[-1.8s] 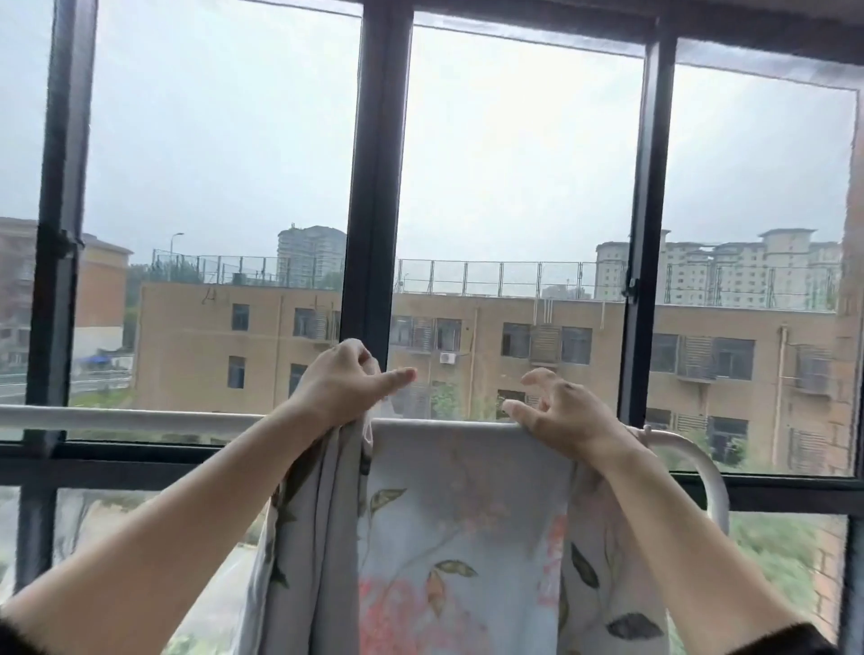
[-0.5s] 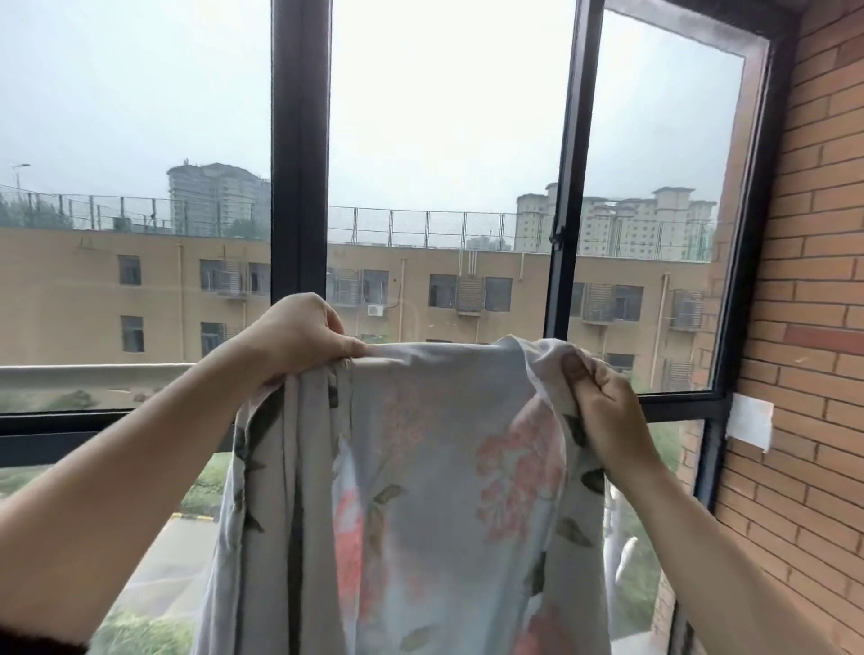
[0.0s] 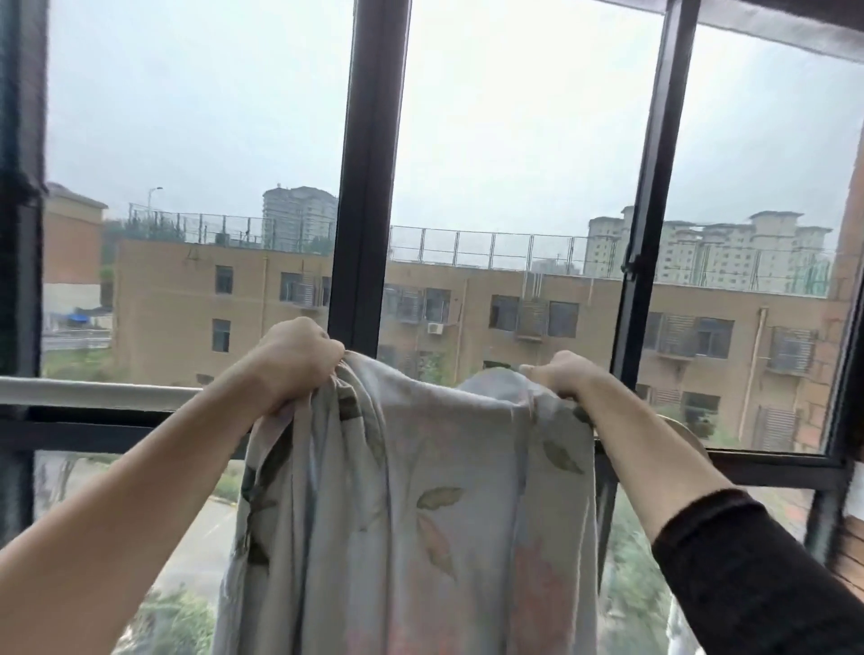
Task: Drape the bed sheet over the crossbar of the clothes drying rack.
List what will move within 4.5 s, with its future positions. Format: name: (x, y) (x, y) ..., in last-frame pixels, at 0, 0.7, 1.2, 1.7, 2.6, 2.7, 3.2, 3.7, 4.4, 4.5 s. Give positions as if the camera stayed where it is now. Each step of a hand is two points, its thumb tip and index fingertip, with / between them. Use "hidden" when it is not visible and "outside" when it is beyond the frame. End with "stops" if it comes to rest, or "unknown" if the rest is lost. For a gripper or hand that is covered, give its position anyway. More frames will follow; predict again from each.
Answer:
grey floral bed sheet: (419, 513) (415, 564) (397, 598) (415, 539) (457, 524) (463, 502) (456, 444) (436, 490) (427, 525) (433, 530)
left hand: (331, 344)/(328, 373) (354, 348)/(347, 367) (347, 344)/(346, 366) (383, 341)/(370, 382) (395, 326)/(376, 354) (379, 285)/(370, 317) (375, 219)/(373, 238) (378, 355)/(360, 368) (365, 357)/(310, 330) (360, 384)/(302, 353)
right hand: (517, 365)/(538, 387) (517, 486)/(570, 487) (599, 519)/(568, 524) (580, 303)/(549, 290) (594, 352)/(566, 341) (615, 349)/(591, 330) (623, 307)/(603, 293) (528, 372)/(542, 407) (505, 373)/(517, 404) (509, 372)/(515, 399)

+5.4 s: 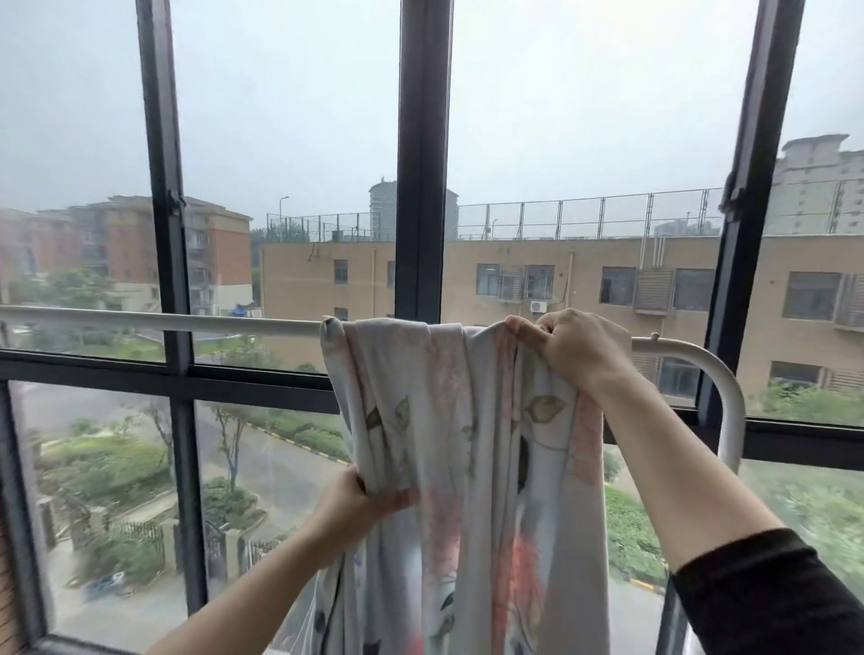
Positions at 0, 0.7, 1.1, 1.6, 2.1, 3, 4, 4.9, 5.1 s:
grey floral bed sheet: (470, 486) (477, 495) (480, 497) (434, 443) (452, 446) (446, 451) (461, 486) (414, 448) (415, 447)
left hand: (416, 499)/(402, 487) (451, 515)/(444, 501) (449, 559)/(440, 508) (374, 251)/(393, 249) (424, 291)/(410, 324) (362, 288)/(347, 307) (371, 485)/(364, 513) (351, 278)/(328, 306) (329, 286)/(327, 313)
right hand: (512, 313)/(532, 342) (512, 312)/(540, 347) (521, 313)/(552, 352) (521, 308)/(547, 354) (542, 302)/(555, 338) (446, 317)/(456, 345) (448, 316)/(456, 333) (486, 320)/(466, 325) (413, 304)/(412, 295)

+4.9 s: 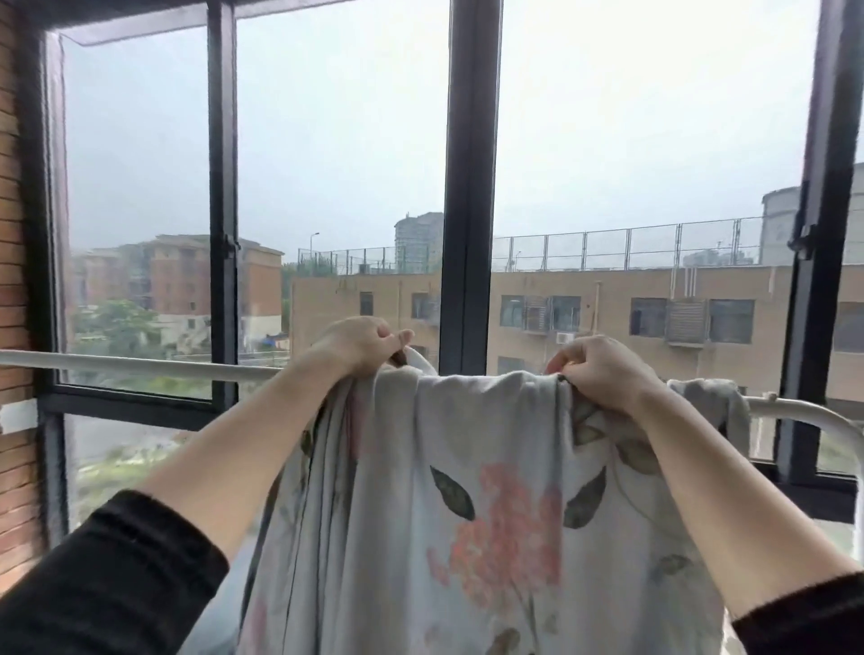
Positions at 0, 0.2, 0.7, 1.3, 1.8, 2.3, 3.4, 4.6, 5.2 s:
grey floral bed sheet: (493, 513) (492, 512) (453, 500) (459, 529) (488, 540) (416, 524) (399, 489) (391, 522) (330, 466)
left hand: (423, 327)/(395, 354) (398, 335)/(395, 363) (368, 344)/(359, 354) (323, 495)/(291, 453) (363, 559)/(350, 567) (227, 411)/(239, 432) (318, 338)/(290, 353) (244, 515)/(251, 527) (209, 266)/(209, 271)
right hand: (565, 372)/(545, 378) (493, 357)/(488, 346) (396, 384)/(389, 368) (406, 380)/(397, 377) (408, 378)/(403, 373) (415, 378)/(408, 374) (320, 377)/(324, 359) (328, 378)/(330, 365) (341, 377)/(337, 378)

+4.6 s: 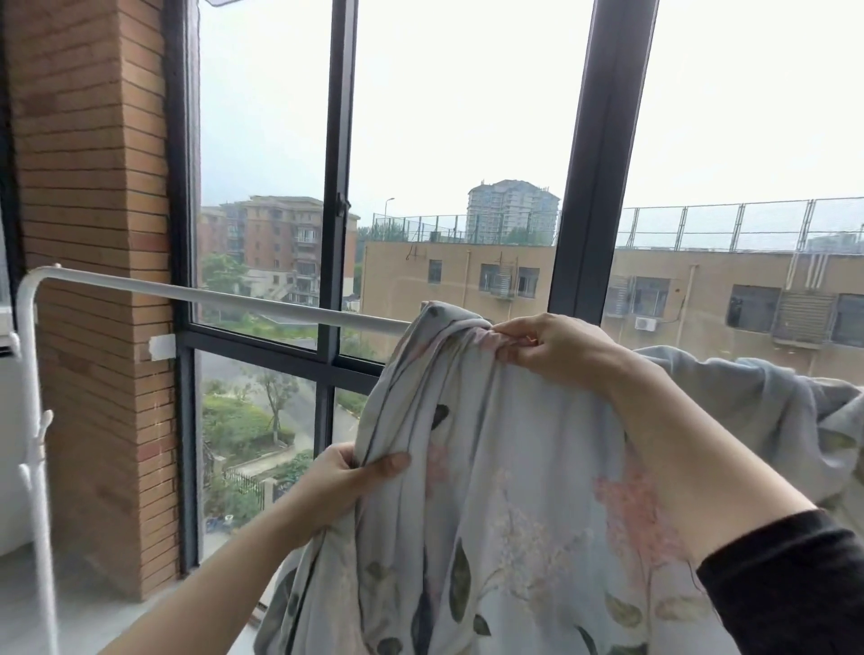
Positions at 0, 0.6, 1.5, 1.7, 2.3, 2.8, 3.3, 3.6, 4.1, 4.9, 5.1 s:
grey floral bed sheet: (553, 497) (486, 431) (472, 441) (472, 445) (475, 450) (434, 462) (408, 460) (375, 426) (434, 427) (404, 432) (397, 431)
left hand: (410, 466)/(404, 477) (377, 218)/(374, 223) (405, 306)/(372, 306) (402, 306)/(370, 307) (371, 324)/(341, 304) (333, 435)/(324, 422) (289, 393)/(292, 418) (272, 263)/(263, 292) (355, 259)/(334, 287) (337, 263)/(317, 302) (275, 275)/(271, 281)
right hand: (487, 342)/(482, 328) (499, 342)/(491, 342) (508, 317)/(510, 334) (426, 311)/(442, 283) (417, 311)/(428, 325) (407, 308)/(420, 320) (404, 309)/(420, 321) (407, 306)/(423, 324) (453, 303)/(460, 321) (341, 301)/(350, 302) (342, 302)/(349, 306)

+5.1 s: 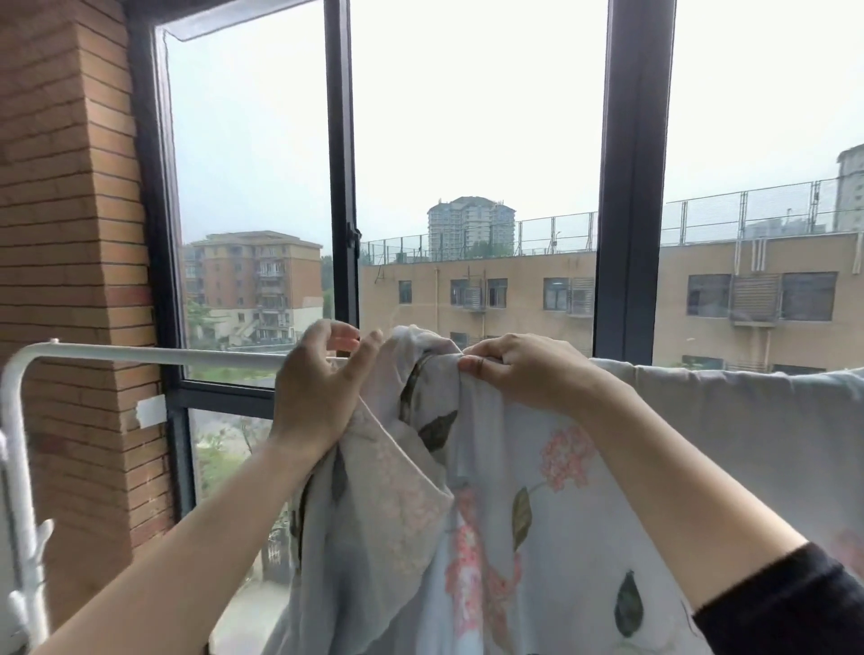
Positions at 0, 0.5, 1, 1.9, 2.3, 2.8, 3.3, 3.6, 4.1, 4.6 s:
grey floral bed sheet: (560, 506) (570, 525) (515, 512) (454, 476) (439, 488) (444, 515) (472, 503) (430, 496) (400, 458) (337, 446)
left hand: (383, 329)/(364, 335) (422, 500)/(388, 486) (309, 401)/(299, 401) (339, 277)/(342, 312) (211, 320)/(256, 340) (295, 470)/(241, 378) (307, 456)/(295, 435) (238, 358)/(223, 396) (278, 327)/(270, 347) (267, 319)/(243, 341)
right hand: (458, 351)/(452, 353) (457, 354)/(453, 354) (457, 355)/(454, 355) (353, 348)/(369, 289) (360, 354)/(358, 340) (352, 357)/(358, 335) (368, 360)/(366, 332) (358, 361)/(358, 333) (372, 345)/(383, 351) (241, 362)/(267, 317)

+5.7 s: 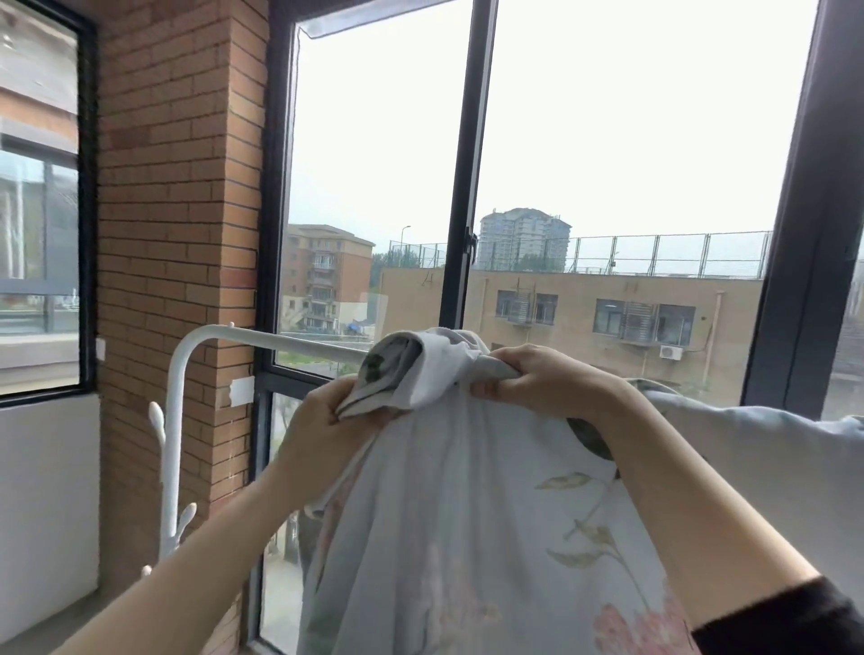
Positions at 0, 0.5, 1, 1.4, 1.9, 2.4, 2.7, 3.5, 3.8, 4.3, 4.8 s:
grey floral bed sheet: (567, 513) (527, 482) (497, 483) (491, 476) (453, 475) (472, 468) (456, 473) (458, 469) (438, 468) (412, 486) (428, 608)
left hand: (402, 407)/(396, 396) (416, 286)/(401, 300) (383, 301)/(372, 322) (331, 386)/(309, 361) (306, 372)/(304, 377) (348, 310)/(315, 309) (322, 305)/(301, 312) (345, 326)/(317, 325) (309, 311)/(303, 315) (275, 338)/(279, 324) (247, 493)/(256, 470)
right hand: (467, 383)/(467, 382) (476, 386)/(474, 362) (403, 370)/(414, 310) (400, 373)/(396, 347) (403, 366)/(395, 350) (419, 364)/(426, 330) (396, 358)/(405, 339) (388, 351)/(398, 373) (383, 345)/(390, 358) (378, 354)/(381, 344) (363, 472)/(347, 457)

